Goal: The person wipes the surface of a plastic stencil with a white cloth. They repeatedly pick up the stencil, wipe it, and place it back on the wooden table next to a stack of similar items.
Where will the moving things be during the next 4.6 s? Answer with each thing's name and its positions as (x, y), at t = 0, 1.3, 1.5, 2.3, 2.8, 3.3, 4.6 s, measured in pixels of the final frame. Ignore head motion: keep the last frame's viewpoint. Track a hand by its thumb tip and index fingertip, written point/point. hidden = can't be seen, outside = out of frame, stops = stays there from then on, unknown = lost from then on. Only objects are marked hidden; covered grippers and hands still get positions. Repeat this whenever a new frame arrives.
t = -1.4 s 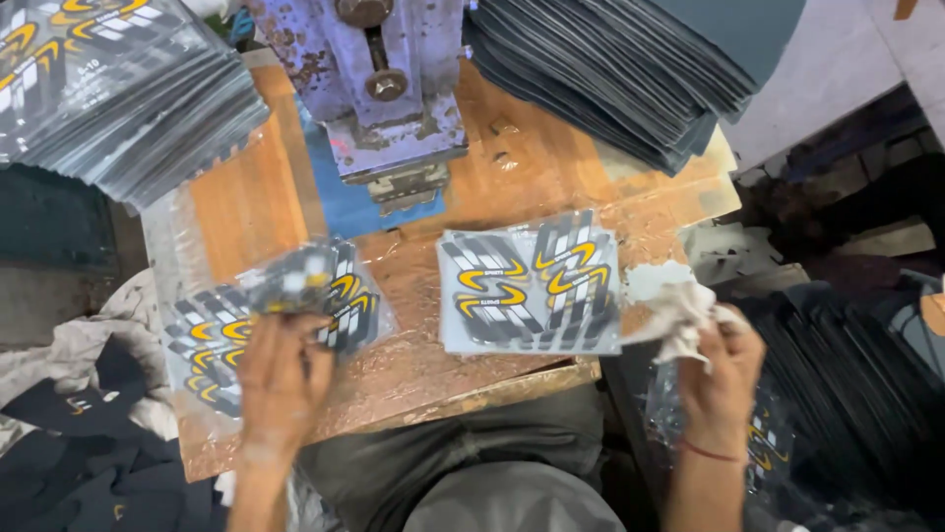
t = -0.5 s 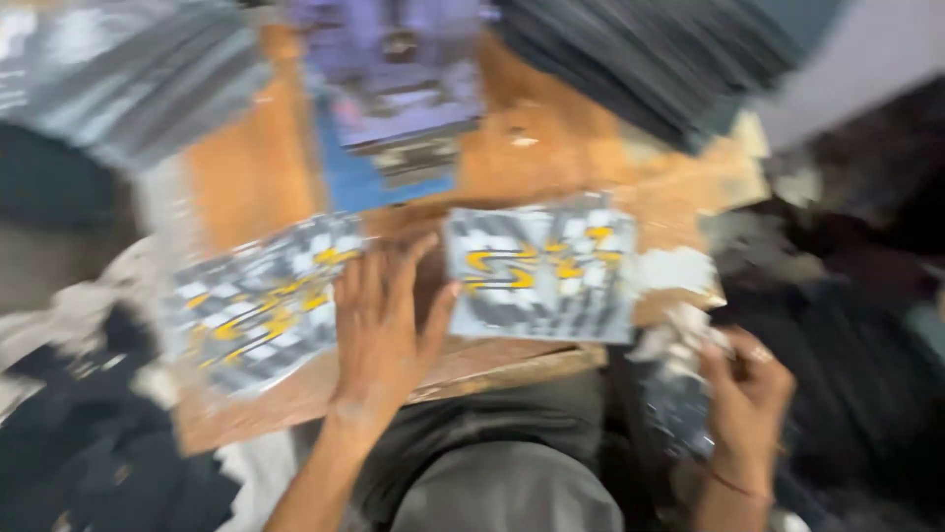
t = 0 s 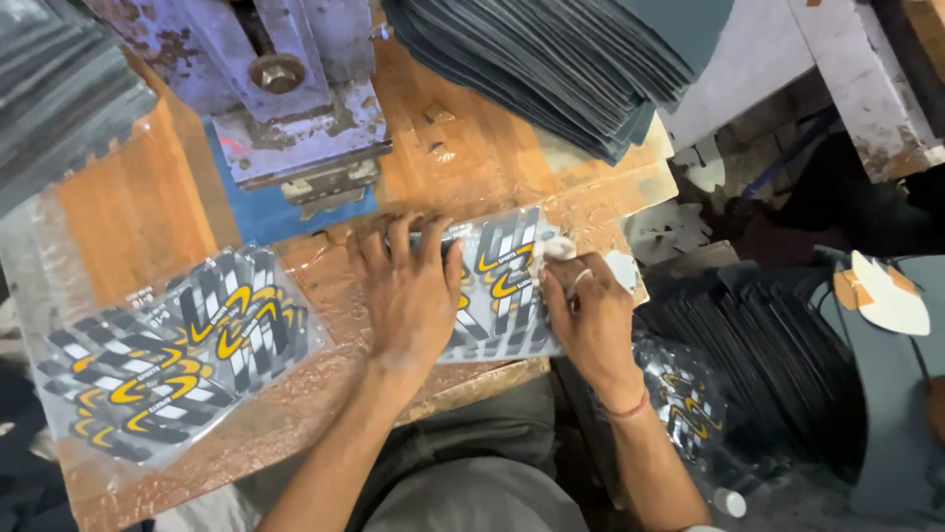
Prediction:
white cloth: (558, 251) (626, 353) (637, 364) (546, 271) (486, 265) (648, 277) (462, 282)
clear printed plastic sheet: (475, 287) (467, 307) (223, 365) (187, 371) (187, 371) (187, 371) hidden
clear printed plastic sheet: hidden hidden (474, 294) (474, 294) (474, 294) (490, 300) (172, 369)
left hand: (460, 246)/(441, 222) (397, 306)/(398, 287) (197, 349)/(194, 329) (461, 262)/(458, 231) (445, 263)/(440, 241) (408, 278)/(412, 274) (404, 266)/(383, 235)
right hand: (547, 277)/(549, 265) (644, 350)/(642, 339) (654, 356)/(656, 333) (553, 287)/(547, 277) (482, 278)/(475, 273) (649, 276)/(652, 267) (466, 309)/(461, 295)

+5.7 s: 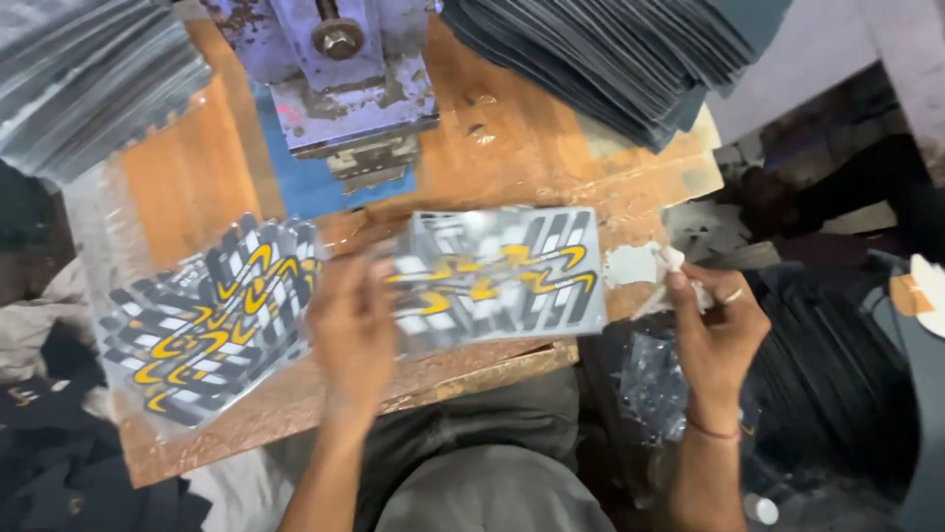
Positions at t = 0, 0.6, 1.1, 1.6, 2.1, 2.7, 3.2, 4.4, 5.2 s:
white cloth: (669, 272) (513, 264) (594, 233) (658, 239) (602, 316) (609, 211) (564, 164) (598, 210) (635, 251)
clear printed plastic sheet: (465, 284) (219, 329) (219, 329) (219, 329) hidden hidden hidden hidden hidden
clear printed plastic sheet: hidden (505, 271) (505, 271) (506, 283) (233, 322) (218, 329) (218, 329) hidden hidden
left hand: (365, 270)/(365, 259) (471, 249)/(450, 202) (465, 241)/(464, 221) (458, 262)/(466, 249) (330, 286)/(294, 236) (469, 241)/(467, 211) (469, 243)/(462, 225) (472, 240)/(472, 206) (467, 253)/(483, 231)
right hand: (672, 276)/(679, 274) (520, 286)/(518, 270) (593, 248)/(601, 247) (651, 245)/(657, 239) (620, 321)/(629, 310) (612, 230)/(617, 228) (568, 182)/(575, 177) (597, 228)/(596, 224) (644, 257)/(655, 253)

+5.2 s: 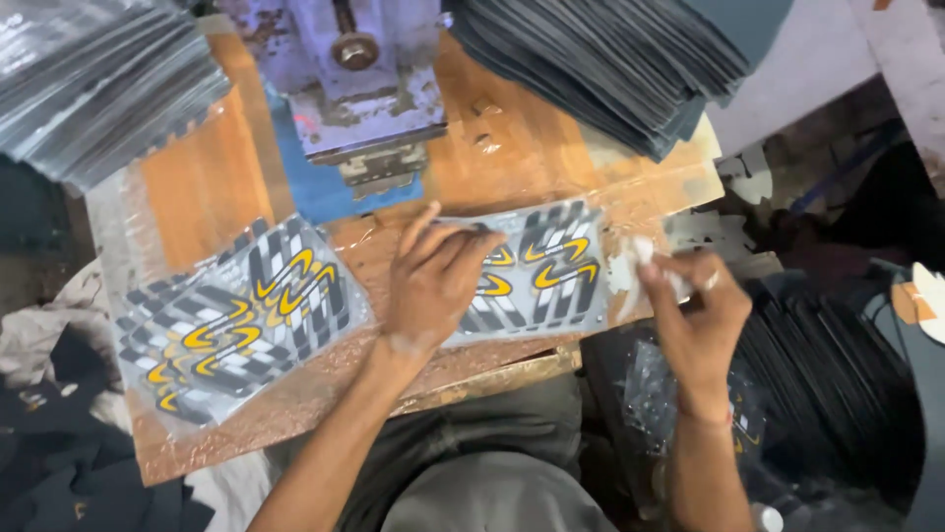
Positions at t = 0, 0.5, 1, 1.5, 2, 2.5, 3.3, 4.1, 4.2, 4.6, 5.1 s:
white cloth: (641, 260) (626, 313) (592, 231) (532, 199) (685, 297) (578, 285) (521, 269) (639, 323) (597, 314) (593, 258) (518, 263)
clear printed plastic sheet: (517, 269) (263, 308) (240, 313) (240, 313) (240, 313) hidden hidden hidden hidden hidden hidden
clear printed plastic sheet: hidden (511, 267) (511, 267) (511, 267) (426, 318) (249, 319) (249, 319) hidden hidden hidden hidden
clear printed plastic sheet: hidden hidden hidden hidden (510, 268) (510, 268) (510, 268) (265, 306) (245, 316) stops
left hand: (479, 257)/(496, 237) (332, 284)/(312, 222) (491, 242)/(490, 207) (487, 245)/(485, 214) (370, 303)/(367, 286) (485, 244)/(464, 197) (486, 245)/(482, 214) (294, 293)/(266, 247) (389, 281)/(358, 218) (483, 249)/(482, 211) (480, 244)/(469, 219)
right hand: (650, 266)/(660, 262) (636, 321)/(644, 308) (593, 247)/(597, 249) (527, 223)/(536, 226) (687, 304)/(694, 298) (582, 307)/(584, 296) (532, 283)/(530, 276) (650, 328)/(654, 317) (614, 325)/(617, 313) (588, 274)/(587, 272) (524, 283)/(523, 279)

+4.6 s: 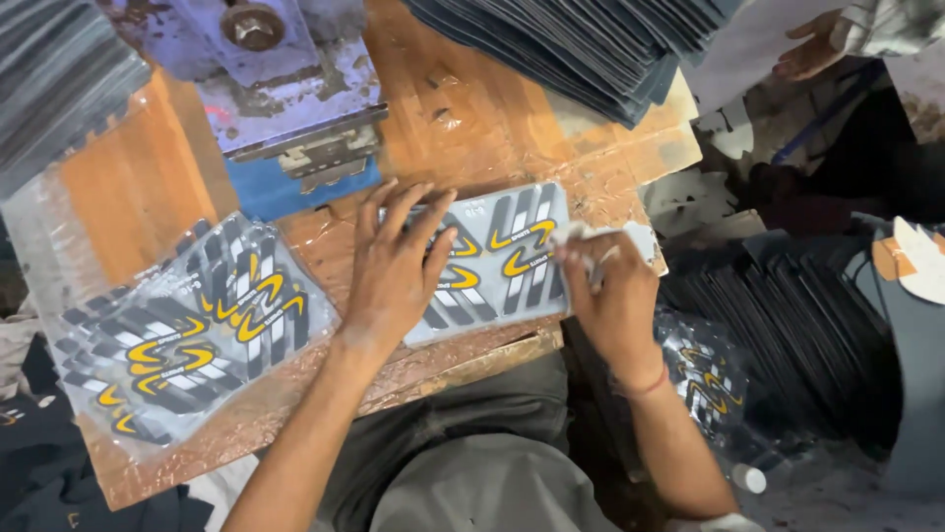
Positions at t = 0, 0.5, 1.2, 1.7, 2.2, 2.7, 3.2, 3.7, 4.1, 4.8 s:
white cloth: (570, 238) (491, 251) (651, 301) (624, 314) (604, 308) (625, 320) (539, 247) (527, 328) (481, 197) (626, 317)
clear printed plastic sheet: (484, 262) (484, 262) (408, 315) (458, 276) (188, 359) (188, 359) (188, 359) (188, 359) (188, 359) hidden
clear printed plastic sheet: hidden hidden hidden (490, 237) (490, 237) (454, 264) (467, 265) (467, 265) (467, 265) (324, 334)
left hand: (452, 239)/(447, 199) (448, 234)/(434, 208) (324, 285)/(312, 279) (384, 256)/(374, 245) (376, 271)/(329, 210) (437, 213)/(439, 200) (455, 204)/(451, 193) (459, 208)/(459, 197) (452, 202)/(447, 175) (294, 298)/(303, 266)
right hand: (566, 256)/(565, 254) (499, 271)/(498, 267) (657, 306)/(661, 302) (634, 324)/(638, 313) (617, 315)/(622, 302) (632, 330)/(635, 319) (541, 265)/(541, 253) (540, 339)/(535, 329) (493, 210)/(489, 200) (633, 327)/(632, 312)

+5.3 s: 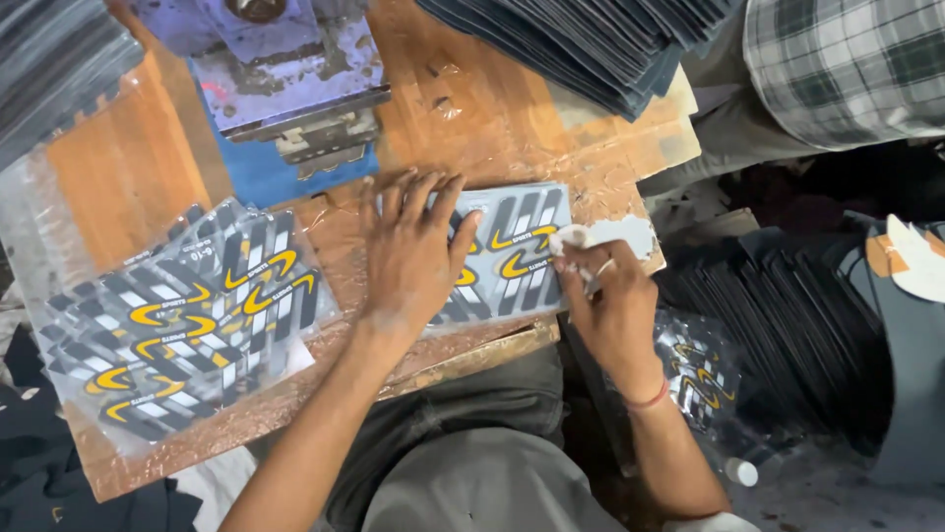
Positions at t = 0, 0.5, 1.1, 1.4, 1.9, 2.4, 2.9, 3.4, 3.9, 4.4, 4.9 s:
white cloth: (570, 241) (509, 190) (577, 326) (603, 320) (575, 329) (482, 367) (513, 375) (537, 394) (484, 318) (486, 320) (588, 284)
clear printed plastic sheet: (481, 257) (481, 257) (481, 257) (481, 257) (481, 257) (506, 221) (494, 271) (311, 404) (194, 313) stops
clear printed plastic sheet: hidden hidden hidden hidden hidden hidden (486, 211) (486, 211) (486, 211) (491, 217) (479, 239)
left hand: (480, 217)/(459, 176) (473, 215)/(470, 183) (474, 213)/(474, 202) (473, 226)/(459, 179) (477, 220)/(475, 191) (449, 199)/(446, 195) (461, 277)/(466, 243) (226, 399)/(238, 375) (408, 252)/(353, 175) (452, 174)/(463, 154) (452, 206)/(485, 171)
right hand: (563, 265)/(566, 252) (509, 216)/(513, 211) (589, 335)/(589, 320) (615, 332)/(613, 319) (590, 341)/(589, 325) (496, 384)/(490, 366) (521, 379)/(516, 361) (548, 398)/(540, 385) (503, 322)/(497, 307) (504, 331)/(500, 316) (601, 290)/(603, 277)

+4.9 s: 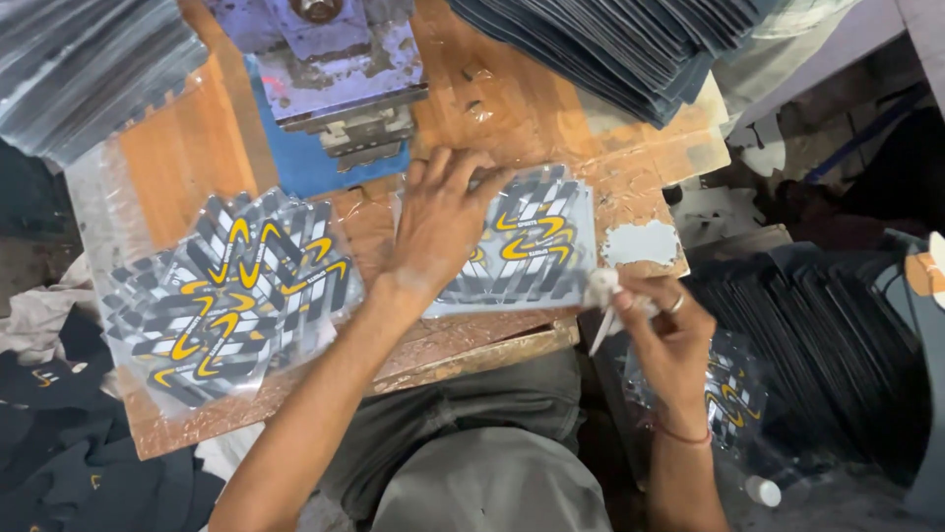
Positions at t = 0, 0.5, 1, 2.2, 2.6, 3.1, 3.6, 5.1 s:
white cloth: (604, 290) (532, 297) (506, 202) (607, 220) (561, 299) (499, 229) (639, 325) (511, 298)
clear printed plastic sheet: (499, 239) (268, 284) (268, 284) (268, 284) (268, 284) (268, 284) hidden hidden
clear printed plastic sheet: hidden hidden hidden (494, 240) (494, 240) (494, 240) (392, 264) (250, 278)
left hand: (475, 206)/(508, 174) (491, 187)/(491, 173) (485, 180)/(472, 176) (484, 199)/(452, 145) (489, 196)/(485, 172) (476, 197)/(478, 182) (355, 222)/(361, 207) (485, 199)/(480, 194)
right hand: (617, 296)/(620, 284) (533, 325)/(529, 319) (499, 232)/(498, 226) (624, 230)/(627, 220) (561, 292)/(561, 284) (504, 252)/(498, 246) (659, 327)/(665, 286) (516, 311)/(515, 301)

